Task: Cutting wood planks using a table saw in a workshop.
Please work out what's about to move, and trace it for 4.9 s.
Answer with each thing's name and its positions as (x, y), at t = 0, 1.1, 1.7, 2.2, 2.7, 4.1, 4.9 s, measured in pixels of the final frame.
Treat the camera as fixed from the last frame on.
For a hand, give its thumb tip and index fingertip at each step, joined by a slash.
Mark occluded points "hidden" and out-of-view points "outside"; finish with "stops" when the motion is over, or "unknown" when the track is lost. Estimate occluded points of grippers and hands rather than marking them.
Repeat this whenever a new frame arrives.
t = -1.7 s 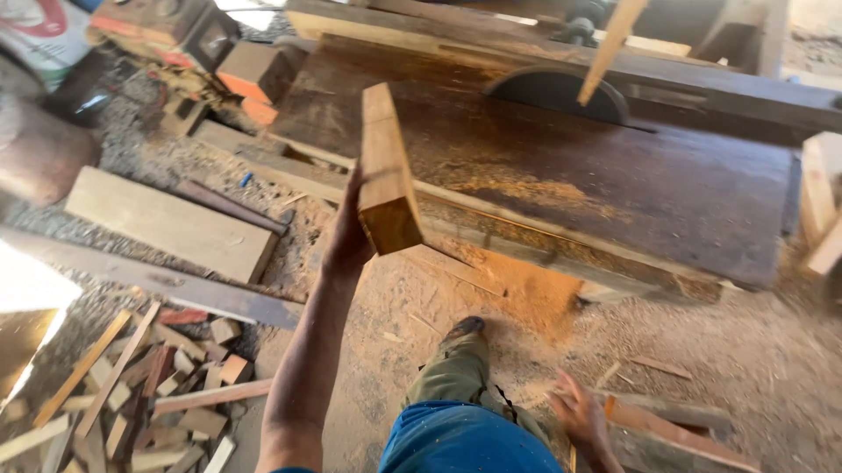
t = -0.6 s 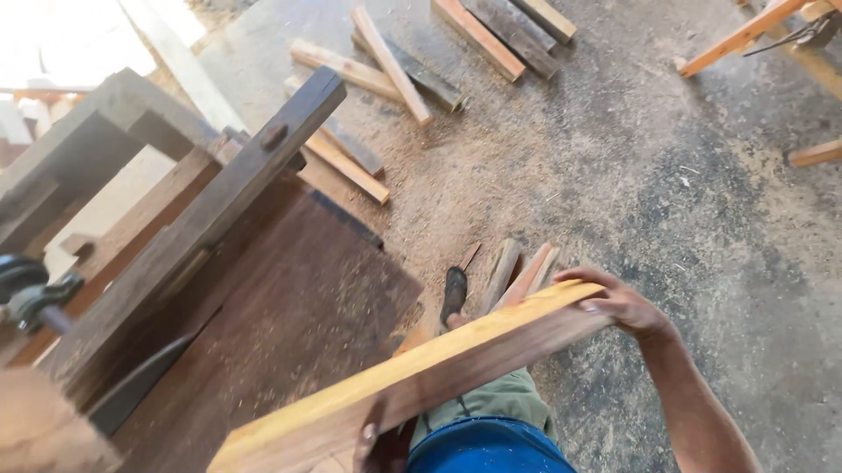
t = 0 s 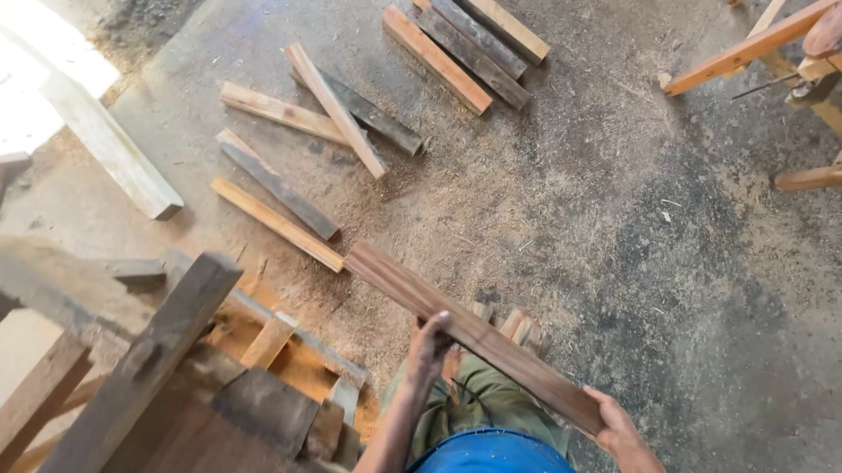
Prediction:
pinkish-brown wood plank: (474, 338) (300, 151) stops
gray-faced plank with orange edge: (437, 59) (437, 59) (428, 47) outside outside (407, 170) (260, 354)
left hand: (445, 318)/(439, 311) (405, 215)/(401, 222) unknown
right hand: (581, 384)/(572, 391) (532, 184)/(545, 183) (468, 122)/(475, 93) (479, 6)/(464, 39) (498, 33)/(477, 66) (473, 102)/(453, 116) (360, 221)/(358, 227)

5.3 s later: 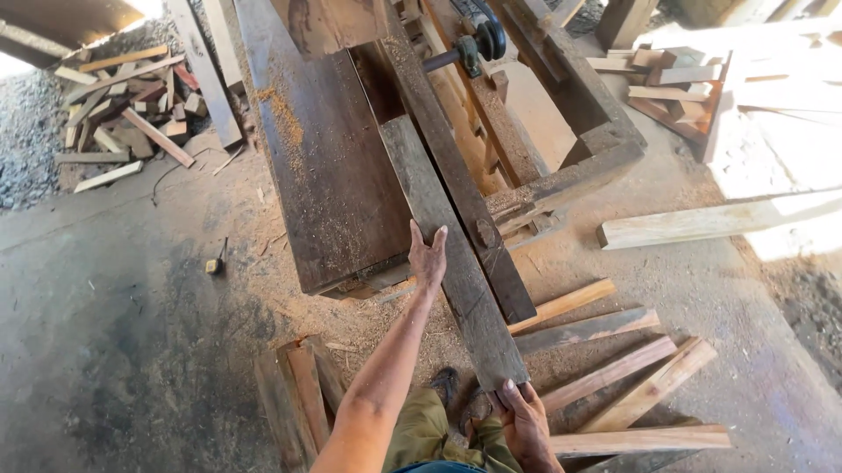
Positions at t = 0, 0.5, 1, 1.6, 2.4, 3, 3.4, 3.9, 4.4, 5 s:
gray-faced plank with orange edge: (454, 256) (444, 242) (441, 235) (441, 224) (440, 217) (435, 207) (432, 198) (429, 188) (432, 182) (416, 166)
left hand: (444, 226)/(407, 220) (436, 216)/(402, 209) (433, 209)/(399, 204) (433, 200)/(401, 195) (431, 189)/(400, 185) (425, 180)/(395, 178) (422, 174)/(394, 171) (419, 163)/(390, 161) (421, 154)/(390, 151) (457, 257)/(429, 250)
right hand: (511, 383)/(505, 371) (502, 368)/(495, 358) (494, 361)/(491, 350) (494, 347)/(492, 338) (494, 336)/(492, 331) (486, 326)/(489, 320) (484, 317)/(481, 315) (479, 305)/(478, 305) (476, 310)/(487, 299) (477, 288)/(464, 250)

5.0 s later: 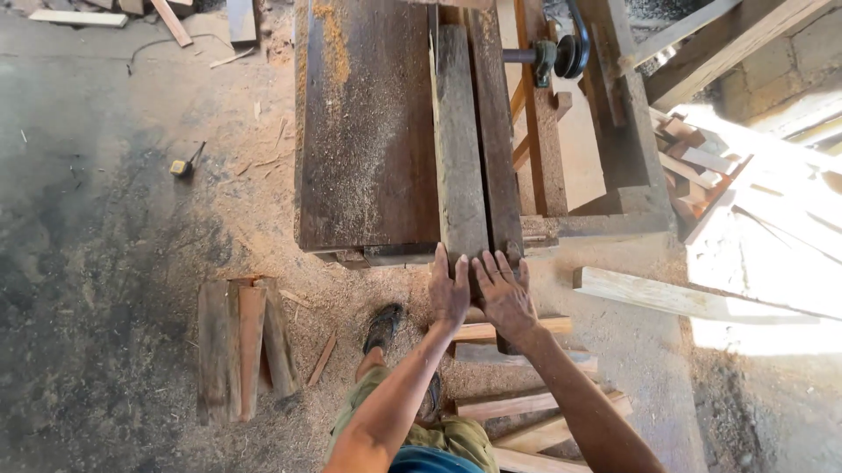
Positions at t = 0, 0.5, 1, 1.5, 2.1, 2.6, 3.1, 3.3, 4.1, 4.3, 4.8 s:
gray-faced plank with orange edge: (459, 155) (459, 141) (460, 125) (460, 115) (459, 110) (461, 104) (461, 100) (461, 97) (462, 90) (464, 90) (457, 87)
left hand: (466, 262)/(439, 244) (461, 247)/(437, 233) (459, 234)/(436, 219) (458, 224)/(434, 209) (456, 209)/(433, 195) (458, 202)/(434, 189) (459, 199)/(435, 186) (459, 196)/(435, 183) (460, 182)/(437, 170) (459, 177)/(437, 165) (456, 174)/(434, 161)
right hand: (474, 298)/(476, 257) (470, 287)/(474, 249) (470, 272)/(471, 237) (469, 258)/(467, 225) (471, 246)/(467, 213) (479, 237)/(469, 205) (480, 232)/(470, 202) (480, 228)/(469, 197) (478, 217)/(469, 185) (480, 211)/(471, 179) (477, 205)/(468, 172)

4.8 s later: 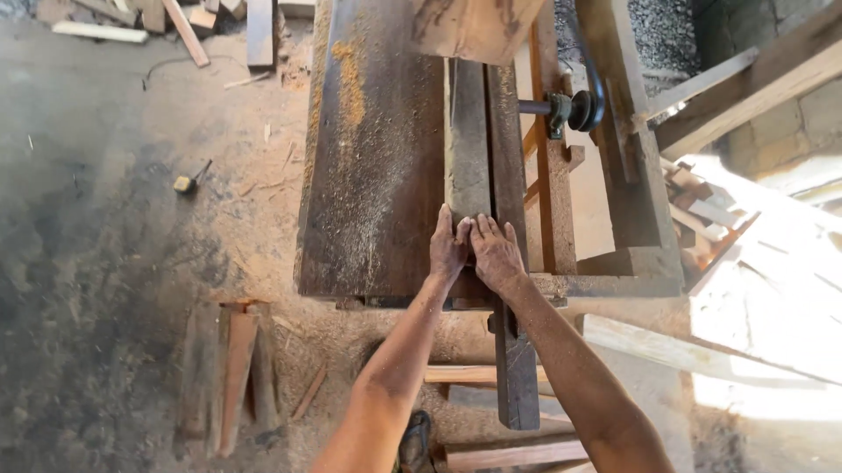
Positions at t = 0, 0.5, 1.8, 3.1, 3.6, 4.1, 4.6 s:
gray-faced plank with orange edge: (467, 131) (462, 141) (455, 136) (456, 116) (455, 112) (456, 108) (457, 105)
left hand: (461, 217)/(439, 203) (461, 241)/(446, 218) (336, 232)/(294, 219) stops
right hand: (481, 250)/(473, 216) (475, 252)/(471, 212) (471, 231)/(467, 191) (471, 202)/(466, 164) (468, 194)/(466, 154) (467, 184)/(466, 145) (469, 178)/(468, 138)

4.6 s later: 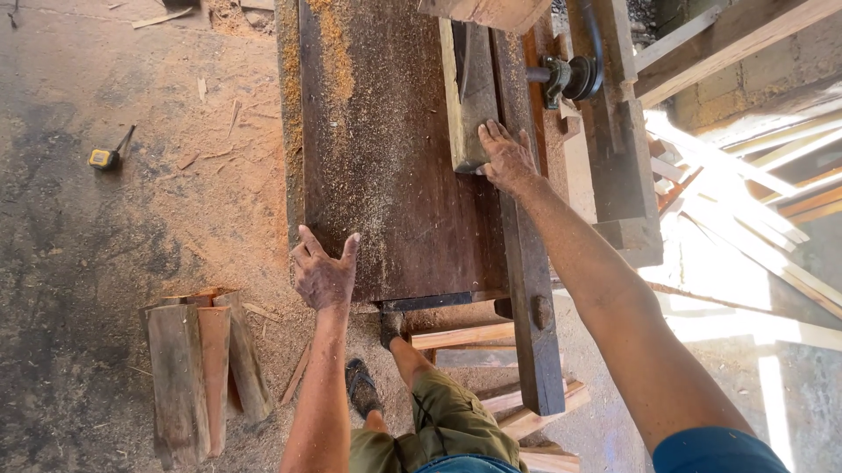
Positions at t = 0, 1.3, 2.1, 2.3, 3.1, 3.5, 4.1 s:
gray-faced plank with orange edge: (471, 87) (471, 75) (471, 65) (472, 64) outside outside outside
left hand: (354, 238)/(299, 228) (354, 236)/(299, 227) (355, 235)/(298, 227) (355, 236)/(298, 227) (339, 195)/(290, 190) (337, 197)/(295, 199) (343, 204)/(298, 200)
right hand: (484, 168)/(482, 125) (480, 147)/(479, 102) (477, 133)/(477, 87) (477, 131)/(477, 85) (477, 116)/(486, 79) (493, 69)/(500, 34) (578, 148)/(583, 148)

